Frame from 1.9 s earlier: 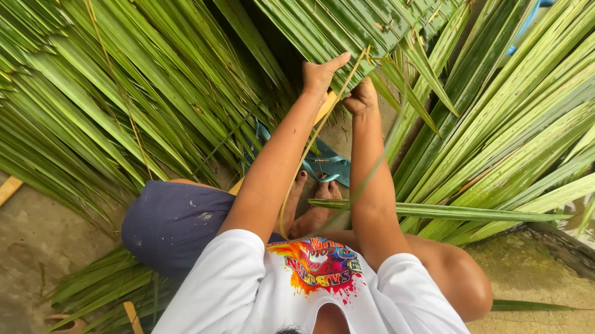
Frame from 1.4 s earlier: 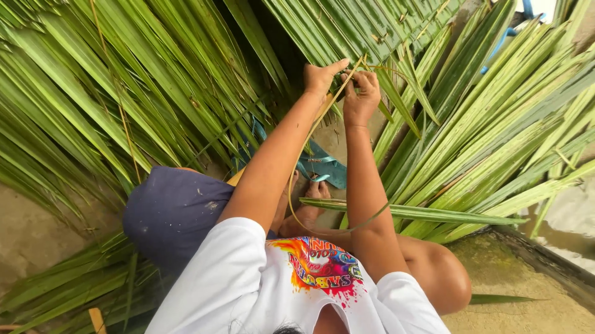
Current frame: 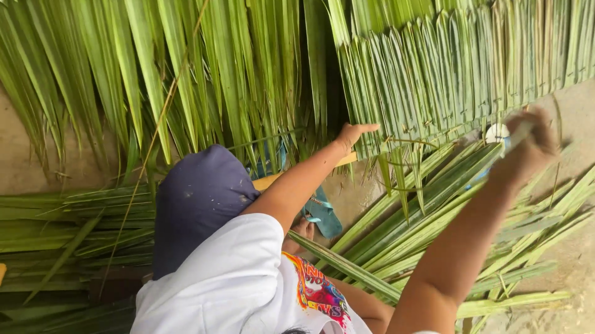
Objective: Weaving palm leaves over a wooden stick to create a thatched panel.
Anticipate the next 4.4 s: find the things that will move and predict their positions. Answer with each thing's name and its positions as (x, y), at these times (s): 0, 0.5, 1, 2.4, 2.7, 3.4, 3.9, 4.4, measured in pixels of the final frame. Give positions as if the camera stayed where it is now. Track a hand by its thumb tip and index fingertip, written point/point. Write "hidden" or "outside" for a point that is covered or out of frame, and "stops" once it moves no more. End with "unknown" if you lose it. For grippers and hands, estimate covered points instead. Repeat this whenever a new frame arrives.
palm thatch panel on wooden stick: (446, 70) (423, 94) (404, 106) (402, 111) (400, 110) (392, 110) (392, 111) (380, 108)
long thin stitching strip: (521, 135) (407, 164) (425, 135) (421, 154) (424, 145) (436, 149) (444, 169) (449, 161)
left hand: (377, 128)/(375, 130) (370, 120)/(352, 126) (370, 120)/(351, 125) (377, 146)/(357, 141) (377, 149)/(365, 140) (375, 140)/(359, 140) (375, 132)/(364, 140) (374, 128)/(357, 135)
right hand: (530, 120)/(537, 108) (381, 107)/(380, 104) (415, 118)/(422, 109) (382, 143)/(386, 143) (380, 146)/(383, 138) (373, 151)/(372, 154) (375, 161)/(375, 151) (347, 164)/(350, 167)

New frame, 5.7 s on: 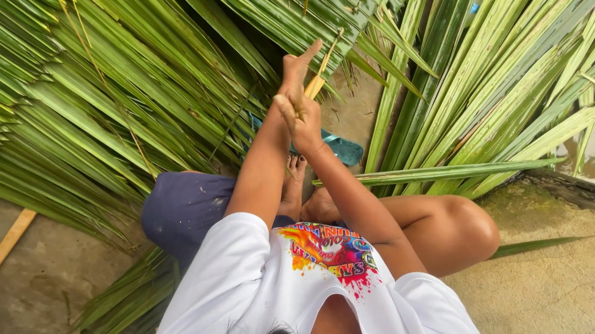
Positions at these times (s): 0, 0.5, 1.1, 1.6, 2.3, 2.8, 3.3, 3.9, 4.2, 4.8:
palm thatch panel on wooden stick: (311, 23) (326, 65) stops
long thin stitching strip: (307, 93) (289, 165) stops
teal flip-flop: (337, 148) (337, 148) (337, 148) (337, 148) (324, 165) (326, 157) (316, 175) stops
long narrow palm leaflet: (437, 173) (437, 173) (437, 173) (437, 173) (437, 173) (437, 173) (446, 185) (411, 182) (404, 167) (379, 133)
left hand: (317, 46)/(305, 66) (291, 90)/(290, 84) (323, 130)/(325, 126) (324, 140)/(328, 137) (304, 160)/(309, 145) (287, 181)/(283, 169) (322, 141)/(316, 137) (350, 141)/(342, 148) (351, 142)/(345, 147) (329, 123)/(325, 122)
right hand: (280, 102)/(286, 110) (426, 107)/(439, 80) (402, 159)/(398, 154) (354, 152)/(373, 137) (342, 174)/(346, 157) (378, 181)/(373, 174) (413, 163)/(405, 152) (358, 165)/(356, 143) (379, 127)/(401, 115) (570, 90)/(575, 79)

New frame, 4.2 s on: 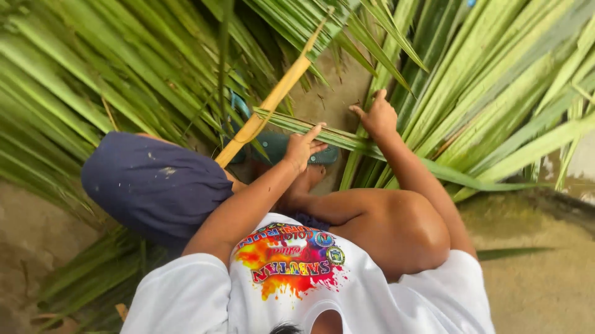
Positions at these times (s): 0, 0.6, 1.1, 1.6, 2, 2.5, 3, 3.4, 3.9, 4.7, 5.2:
long narrow palm leaflet: (381, 151) (350, 118) (334, 109) (327, 112) (310, 96) (308, 97) (311, 97) (309, 102) stops
broad green palm leaflet: hidden (498, 87) (458, 111) (355, 107) (312, 84) (311, 85) (312, 85) (308, 87) (309, 91) (310, 95) (315, 96)
left hand: (320, 123)/(317, 129) (297, 103)/(295, 102) (277, 90)/(277, 94) (273, 92)/(273, 93) (265, 74)/(262, 78) (261, 63)/(253, 76) (254, 59)/(245, 74) (254, 59)/(246, 71) (248, 57)/(240, 72) (242, 48)/(237, 58) (271, 59)/(256, 72)
right hand: (354, 109)/(376, 97) (527, 60)/(532, 48) (509, 121)/(498, 109) (379, 113)/(373, 104) (321, 95)/(327, 94) (322, 87)/(322, 85) (321, 85)/(319, 81) (315, 87)/(312, 82) (307, 90)/(306, 88) (291, 82)/(296, 78) (289, 81)/(292, 76)

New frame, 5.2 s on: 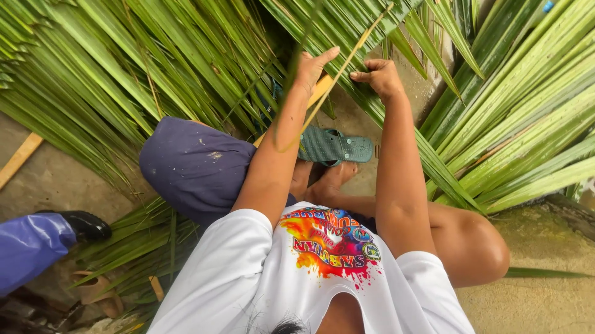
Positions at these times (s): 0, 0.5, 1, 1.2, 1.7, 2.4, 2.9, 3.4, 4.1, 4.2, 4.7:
long narrow palm leaflet: (368, 104) (373, 107) (361, 95) (384, 120) (381, 116) (378, 115) (379, 121) (307, 35) (298, 30) (296, 28) (293, 24)
broad green palm leaflet: (375, 96) (380, 100) (367, 85) (391, 113) (387, 107) (385, 107) (385, 114) (315, 27) (307, 21) (306, 20) (303, 16)
left hand: (337, 48)/(317, 59) (337, 47)/(317, 60) (339, 48)/(318, 64) (338, 48)/(314, 62) (340, 48)/(320, 63) (339, 48)/(320, 52) (339, 49)/(317, 63) (305, 27)/(307, 23) (345, 44)/(333, 60) (343, 43)/(332, 62) (344, 44)/(336, 56)
right hand: (352, 75)/(355, 70) (354, 74)/(360, 71) (356, 73)/(377, 65) (351, 82)/(361, 70) (346, 88)/(369, 76) (348, 76)/(365, 74) (350, 58)/(352, 66) (351, 58)/(354, 65) (356, 56)/(353, 56) (355, 55)/(353, 56) (364, 53)/(359, 50)

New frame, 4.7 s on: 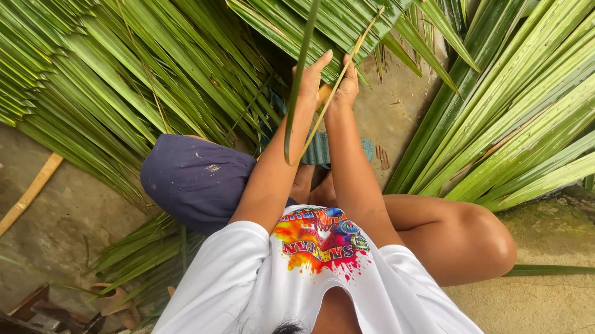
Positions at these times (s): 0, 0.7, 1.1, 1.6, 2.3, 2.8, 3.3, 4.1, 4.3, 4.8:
palm thatch panel on wooden stick: (325, 28) (324, 29) (321, 32) (322, 27) (330, 22) outside outside (334, 8) (333, 25) (334, 25)
long thin stitching strip: (287, 158) (287, 158) (287, 158) (287, 158) (287, 158) (292, 152) (295, 159) (303, 155) (305, 141) (303, 162)
long narrow palm leaflet: (277, 39) (281, 35) (278, 38) (279, 36) (284, 41) (284, 34) (285, 34) (287, 39) stops
broad green palm leaflet: (286, 30) (291, 26) (288, 29) (289, 27) (293, 31) (292, 23) (293, 23) (295, 29) stops
left hand: (328, 54)/(322, 66) (333, 53)/(315, 71) (336, 54)/(319, 72) (335, 53)/(324, 71) (333, 48)/(319, 67) (334, 50)/(320, 67) (335, 49)/(321, 68) (341, 54)/(319, 75) (334, 50)/(318, 72) (332, 51)/(316, 74)
right hand: (351, 60)/(346, 57) (334, 91)/(329, 94) (338, 88)/(332, 89) (366, 63)/(367, 60) (351, 45)/(349, 52) (355, 6)/(360, 4) (330, 21)/(337, 15) (352, 3)/(355, 5) outside/(377, 2) (360, 67)/(357, 69)

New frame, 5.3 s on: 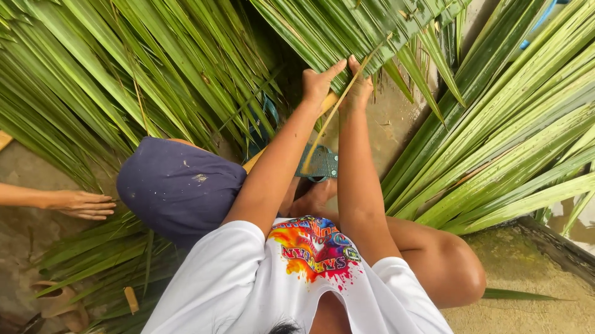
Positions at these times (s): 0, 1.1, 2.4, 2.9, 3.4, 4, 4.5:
palm thatch panel on wooden stick: (353, 28) (363, 21) (353, 34) (352, 36) (352, 34) (346, 32) (348, 31)
long thin stitching strip: (305, 169) (305, 169) (441, 85) (276, 200) (361, 236) (267, 157) (307, 220)
long narrow palm leaflet: (293, 42) (302, 35) (307, 42) (309, 43) (308, 41) stops
broad green palm leaflet: (302, 34) (311, 27) (316, 35) (318, 37) (317, 35) stops
left hand: (342, 65)/(331, 80) (346, 58)/(330, 72) (345, 57)/(333, 69) stops
right hand: (354, 61)/(356, 65) (354, 60)/(346, 68) (371, 61)/(374, 64) (370, 59)/(372, 60) (374, 60)/(377, 62) (366, 57)/(367, 61) (369, 60)/(363, 60)

